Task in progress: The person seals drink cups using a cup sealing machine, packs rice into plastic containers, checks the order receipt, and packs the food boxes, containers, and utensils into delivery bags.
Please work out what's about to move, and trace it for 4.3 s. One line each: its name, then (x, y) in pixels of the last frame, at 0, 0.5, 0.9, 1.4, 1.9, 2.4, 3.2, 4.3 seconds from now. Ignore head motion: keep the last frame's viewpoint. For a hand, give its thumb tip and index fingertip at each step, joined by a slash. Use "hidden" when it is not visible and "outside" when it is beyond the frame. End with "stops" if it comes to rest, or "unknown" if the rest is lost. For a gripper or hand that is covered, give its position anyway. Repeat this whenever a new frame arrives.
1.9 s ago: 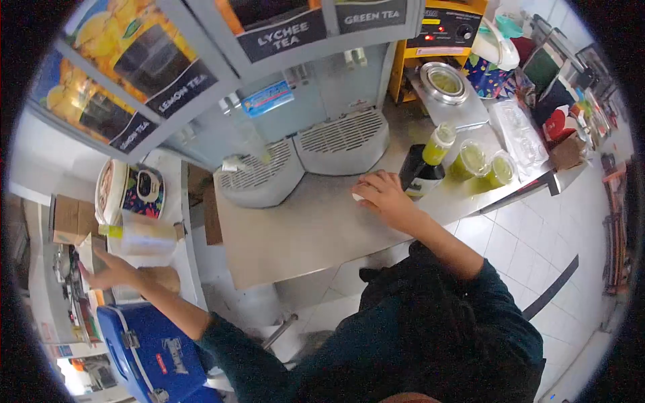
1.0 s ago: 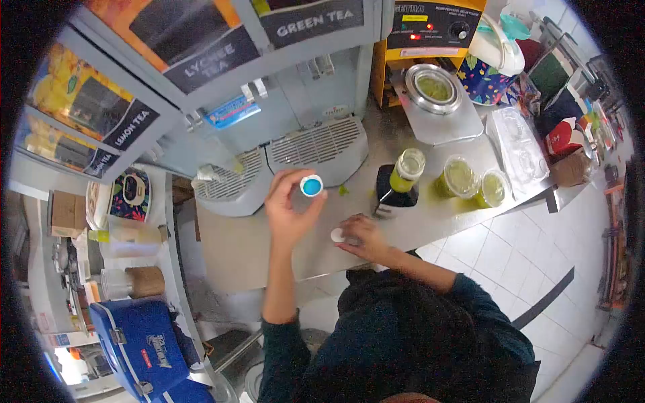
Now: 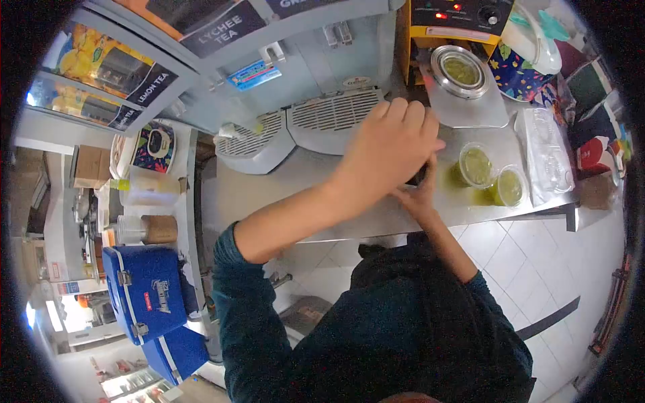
white bottle screw cap with blue liner: (420, 137) (422, 136) (421, 145) (408, 152) (395, 160) (381, 167) (382, 156) (382, 156)
left hand: (423, 147)/(417, 127) (435, 153)/(446, 121) (440, 153)/(453, 142) (423, 131)/(431, 114) (422, 150)/(425, 139) (399, 153)/(401, 142) (121, 190)/(116, 195) (462, 128)/(457, 105)
right hand: (383, 185)/(418, 149) (392, 189)/(418, 142) (400, 200)/(409, 144) (378, 191)/(403, 145) (380, 203)/(381, 161) (385, 207)/(388, 160) (466, 324)/(478, 274) (541, 127)/(540, 106)

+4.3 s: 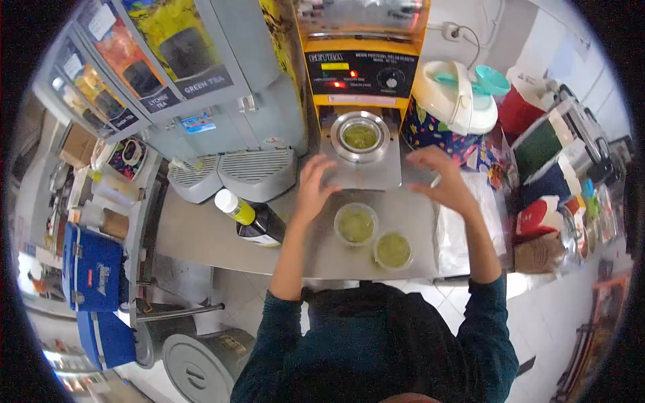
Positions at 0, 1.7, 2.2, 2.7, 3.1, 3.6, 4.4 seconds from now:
roll of sealing film: (361, 14) hidden outside outside outside stops
cup sealer lever handle: hidden hidden hidden hidden (469, 64) (492, 79) (486, 75)

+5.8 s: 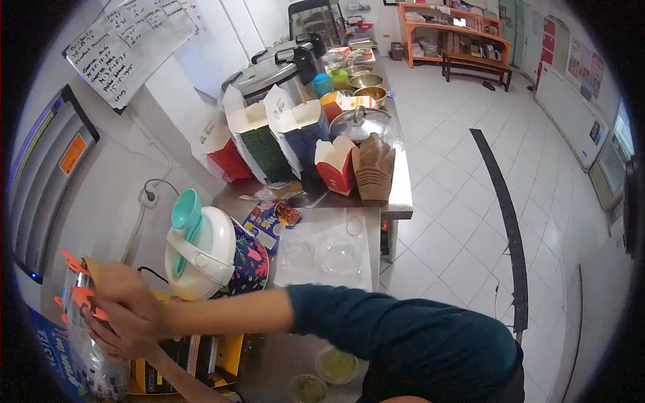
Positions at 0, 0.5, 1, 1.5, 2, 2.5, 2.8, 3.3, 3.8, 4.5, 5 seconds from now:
plastic cup of green drink: hidden hidden hidden (204, 357) (233, 355) (219, 363) outside outside outside outside (391, 292)
plastic cup of green drink: (338, 364) (338, 364) (338, 364) (338, 364) (338, 364) (338, 364) (338, 364) (338, 364) (338, 364) (324, 377) (367, 265)
plastic cup of green drink: (308, 389) (308, 389) (308, 389) (308, 389) (308, 389) (308, 389) (308, 389) (308, 389) (308, 389) (332, 374) (421, 234)
metal sliding tray of cup sealer: hidden hidden (198, 359) (220, 367) (243, 378) (243, 378) (243, 378) (217, 358) (213, 350) (213, 350) hidden
roll of sealing film: (99, 358) (106, 355) (114, 352) (114, 352) (114, 352) (114, 352) (114, 352) (114, 352) hidden hidden hidden

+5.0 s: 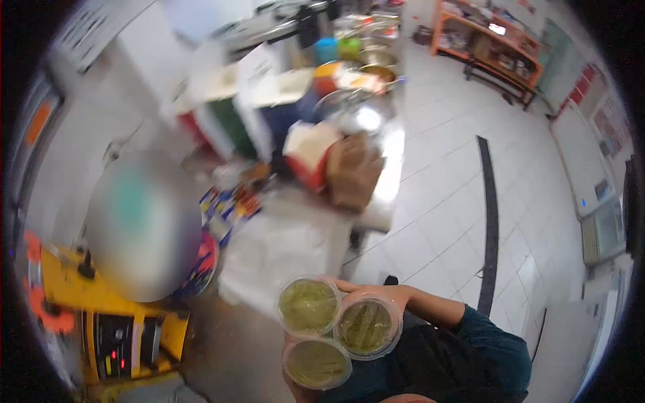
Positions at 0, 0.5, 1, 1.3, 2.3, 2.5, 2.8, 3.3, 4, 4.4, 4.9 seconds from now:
plastic cup of green drink: (316, 364) (458, 120) (455, 47) (443, 29) (414, 7) (405, 8) (394, 8) stops
plastic cup of green drink: (308, 306) (453, 100) (459, 41) (445, 26) (411, 6) (400, 7) (387, 7) stops
plastic cup of green drink: (367, 325) (479, 117) (473, 52) (459, 33) (420, 8) (407, 7) (393, 6) (391, 3) (394, 3) (394, 3) hidden
left hand: (327, 387)/(318, 352) (461, 137)/(451, 125) (453, 46)/(455, 44) (443, 26)/(441, 25) (417, 8)/(412, 5) (409, 8)/(402, 7) (397, 8)/(390, 6) (395, 6)/(388, 6) (397, 4)/(392, 4) (395, 0)/outside outside
right hand: (396, 339)/(336, 318) (491, 120)/(468, 99) (470, 50)/(465, 50) (455, 32)/(450, 37) (424, 11)/(415, 9) (410, 10)/(403, 10) (396, 9)/(389, 9) (394, 4)/(388, 5) outside outside outside

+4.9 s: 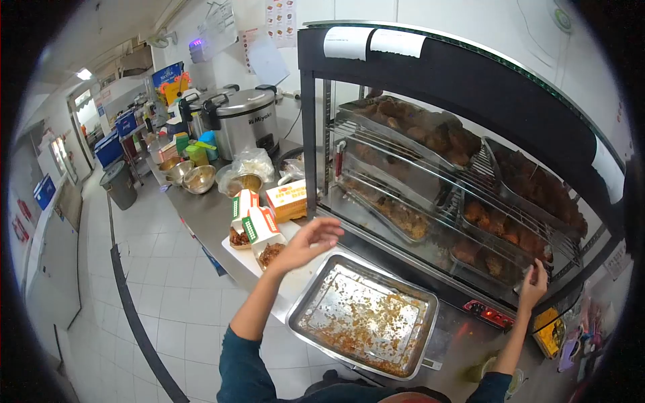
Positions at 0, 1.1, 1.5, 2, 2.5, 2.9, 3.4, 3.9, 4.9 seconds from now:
clear plastic clamshell container: hidden hidden hidden hidden hidden hidden (157, 132) (152, 131) (143, 171)
left hand: (335, 242)/(338, 222) (317, 40)/(303, 39) (195, 192)/(198, 179) (152, 240)/(154, 238) (122, 228)/(124, 231) (125, 172)/(126, 171) (145, 141)/(146, 143) (149, 134)/(148, 133) (141, 152)/(149, 153)
right hand: (534, 267)/(538, 260) (543, 283)/(545, 276) (392, 249)/(384, 244) (174, 251)/(171, 244) (136, 187)/(135, 185) (136, 171)/(137, 169) (136, 161)/(139, 162) (137, 156)/(141, 156) (126, 160)/(130, 152)

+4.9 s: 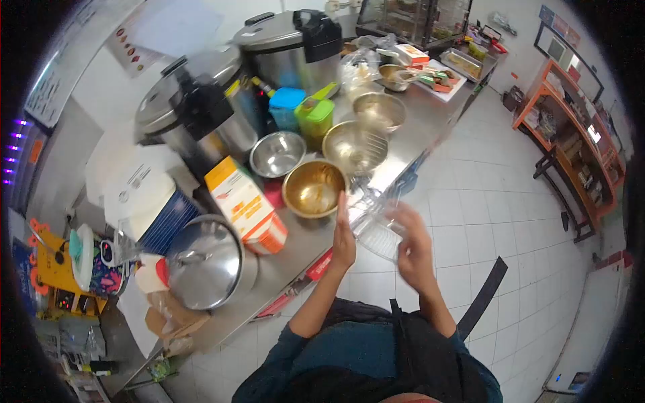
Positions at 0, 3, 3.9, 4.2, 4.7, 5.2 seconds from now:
clear plastic clamshell container: (375, 222) (421, 116) (413, 117) (422, 117) (456, 107) (482, 89)
wrapped portion of white rice: hidden hidden (434, 116) (442, 115) (459, 96) (484, 77)

